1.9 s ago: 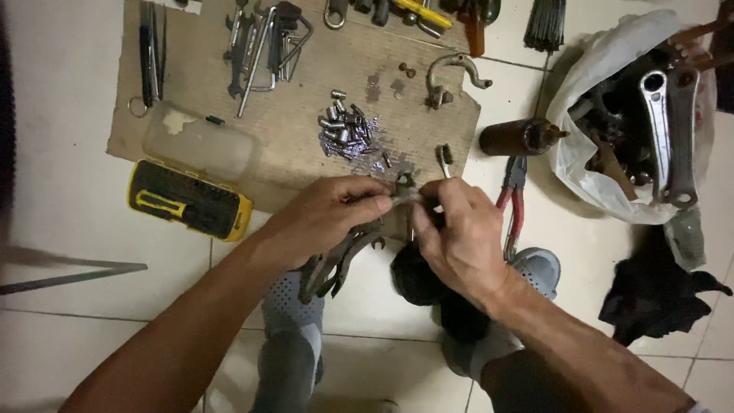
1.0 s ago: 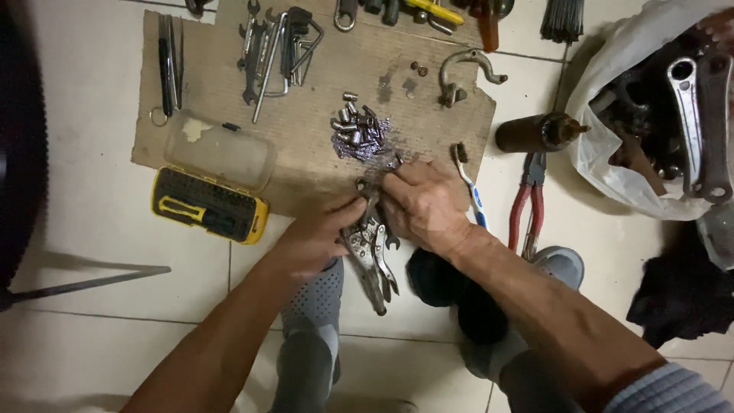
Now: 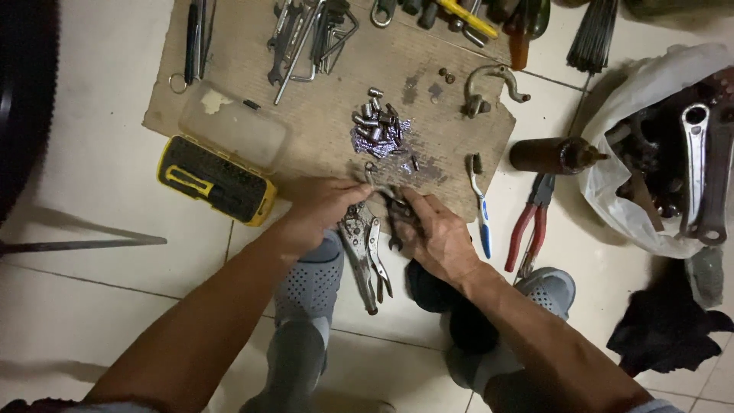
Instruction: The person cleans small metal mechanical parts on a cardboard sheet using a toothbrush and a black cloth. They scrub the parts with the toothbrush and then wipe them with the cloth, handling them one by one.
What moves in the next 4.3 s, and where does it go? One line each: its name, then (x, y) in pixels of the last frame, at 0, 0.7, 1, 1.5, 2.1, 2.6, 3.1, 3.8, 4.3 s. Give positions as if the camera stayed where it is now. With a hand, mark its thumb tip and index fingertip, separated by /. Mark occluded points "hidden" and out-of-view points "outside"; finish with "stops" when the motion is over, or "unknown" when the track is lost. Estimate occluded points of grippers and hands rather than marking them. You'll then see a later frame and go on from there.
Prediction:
dull C-shaped brake caliper arm: (487, 72) (487, 72) (487, 72) (487, 72) (491, 76) (456, 180) (453, 191) (448, 189) (444, 191)
blue and white toothbrush: (481, 205) (481, 205) (481, 205) (481, 205) (481, 205) (481, 205) (503, 207) (504, 221) (491, 216)
left hand: (371, 178)/(368, 179) (349, 229)/(363, 179) (357, 221)/(361, 184) (441, 295)/(434, 281) (421, 296)/(419, 285) (437, 223)/(438, 222) (460, 216)/(454, 225) (443, 215)/(440, 214) (442, 212)/(442, 213)
right hand: (403, 226)/(403, 190) (428, 233)/(434, 205) (436, 230)/(440, 213) (473, 140)/(488, 130) (482, 110)/(484, 108) (463, 239)/(460, 231) (503, 232)/(512, 220) (499, 254)/(493, 245) (502, 242)/(490, 221)

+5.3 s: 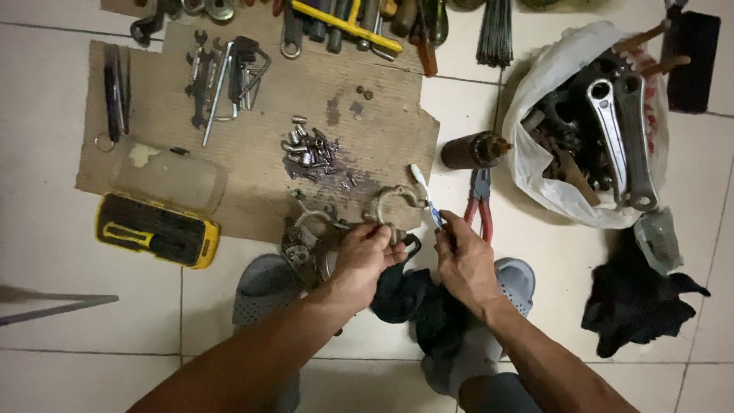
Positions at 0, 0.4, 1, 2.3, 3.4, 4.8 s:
blue and white toothbrush: (431, 208) (415, 188) hidden (432, 202) stops
small metal washer: hidden hidden (331, 251) (388, 222) (419, 239) (426, 267)
left hand: (386, 225)/(391, 226) (390, 241)/(397, 244) (319, 255)/(333, 250) (385, 228)/(388, 226) (416, 240)/(417, 239) (423, 267)/(427, 259)
right hand: (438, 234)/(437, 213) (422, 205)/(416, 182) (357, 118)/(359, 123) (410, 311)/(426, 276) (422, 250)/(420, 235) (428, 277)/(426, 258)

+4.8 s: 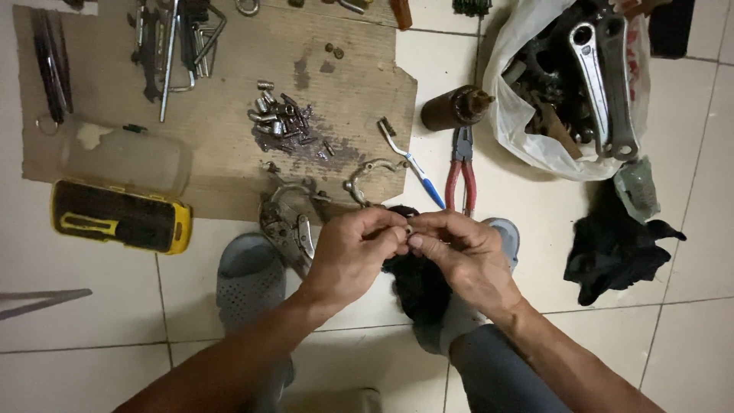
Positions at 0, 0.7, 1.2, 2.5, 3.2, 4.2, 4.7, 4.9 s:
black cloth: (417, 281) (417, 281) (417, 281) (440, 254) (433, 257) (420, 266) (416, 257) (415, 270)
small metal washer: (408, 231) (405, 234) (389, 231) (411, 231) (410, 218) (414, 207) (411, 192) (417, 206)
left hand: (406, 231)/(409, 223) (405, 237)/(408, 228) (386, 235)/(386, 233) (409, 235)/(408, 241) (408, 223)/(410, 226) (411, 203)/(409, 207) (408, 197)/(409, 203) (412, 201)/(412, 201)
right hand: (411, 240)/(408, 221) (408, 240)/(405, 231) (418, 223)/(412, 222) (470, 227)/(463, 226) (461, 219)/(440, 209) (424, 202)/(419, 209) (428, 203)/(418, 196) (425, 211)/(416, 212)

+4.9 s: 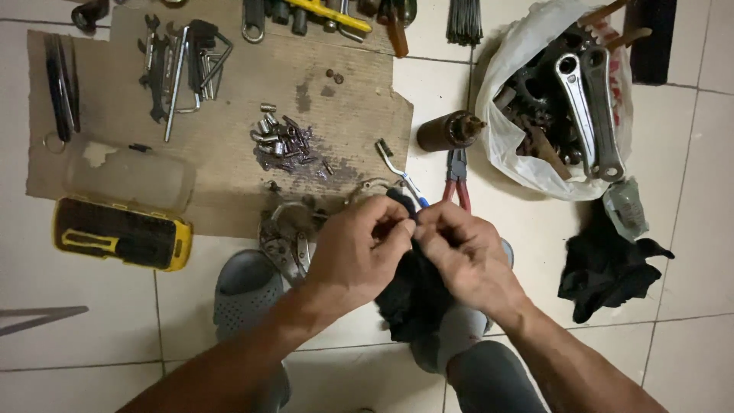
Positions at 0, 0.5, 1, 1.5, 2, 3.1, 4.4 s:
black cloth: (411, 287) (411, 284) (413, 266) (409, 252) (403, 274) (398, 256) (400, 250)
small metal washer: (413, 225) (419, 221) (402, 200) (384, 180) (385, 189) (385, 182) (389, 184)
left hand: (408, 220)/(408, 219) (415, 218)/(413, 218) (399, 197)/(398, 204) (379, 180)/(381, 171) (379, 189)/(387, 176) (378, 177)/(385, 179) (378, 181)/(388, 187)
right hand: (421, 229)/(412, 230) (430, 219)/(424, 221) (423, 199)/(418, 197) (422, 180)/(417, 174) (393, 190)/(390, 192) (394, 181)/(390, 179) (408, 173)/(401, 173)

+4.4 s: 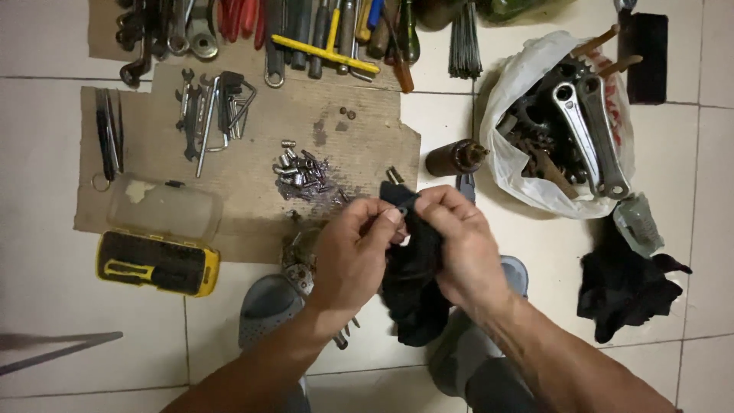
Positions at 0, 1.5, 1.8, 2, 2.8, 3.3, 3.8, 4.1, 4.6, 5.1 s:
black cloth: (414, 272) (410, 280) (412, 281) (413, 285) (416, 280) (423, 293) (416, 275) (417, 277) (406, 280) (386, 305)
small metal washer: (401, 211) (389, 212) (388, 212) (386, 209) (385, 200) (389, 215) (389, 197) (395, 209) (380, 187) (377, 215)
left hand: (391, 209)/(401, 214) (378, 213)/(386, 219) (382, 211)/(388, 220) (380, 208)/(386, 214) (379, 202)/(386, 204) (387, 210)/(385, 214) (389, 197)/(392, 196) (395, 207)/(392, 203) (372, 185)/(378, 186) (364, 215)/(368, 213)
right hand: (418, 201)/(412, 201) (400, 214)/(397, 214) (404, 220)/(400, 208) (396, 215)/(390, 209) (396, 204)/(387, 196) (398, 212)/(392, 214) (404, 200)/(399, 191) (404, 208)/(398, 203) (400, 209)/(396, 212) (385, 231)/(390, 188)

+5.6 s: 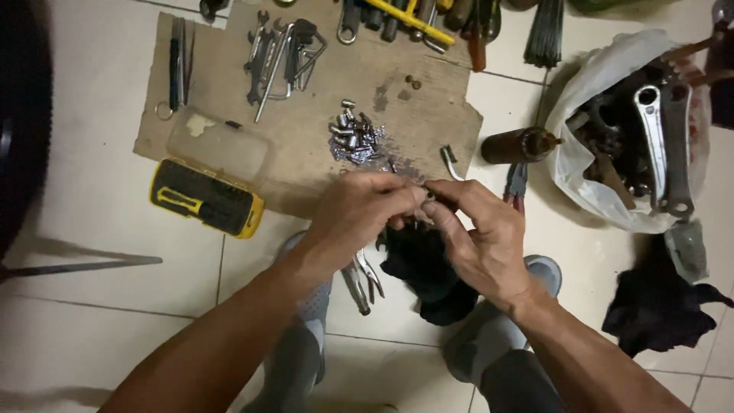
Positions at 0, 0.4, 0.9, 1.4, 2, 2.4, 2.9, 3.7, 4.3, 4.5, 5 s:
dull C-shaped brake caliper arm: hidden (413, 188) (413, 188) (413, 188) (413, 188) (413, 188) (413, 188) (426, 188) (464, 205) (474, 214) (445, 246)
blue and white toothbrush: (452, 168) (452, 168) (452, 168) (452, 168) (452, 168) (452, 168) (452, 168) (452, 168) (452, 168) (452, 168) (474, 191)
left hand: (420, 197)/(419, 198) (324, 222)/(309, 209) (337, 218)/(329, 193) (330, 210)/(331, 204) (334, 210)/(331, 205) (333, 208)/(330, 205) (335, 219)/(325, 201) (384, 222)/(379, 205) (429, 214)/(435, 182) (432, 222)/(441, 211) (438, 262)/(431, 248)
right hand: (426, 203)/(427, 184) (402, 218)/(401, 204) (343, 219)/(342, 207) (331, 218)/(333, 207) (333, 213)/(336, 208) (338, 212)/(338, 206) (422, 187)/(423, 180) (455, 197)/(455, 191) (473, 224)/(471, 220) (465, 225)/(469, 215) (480, 202)/(491, 191)

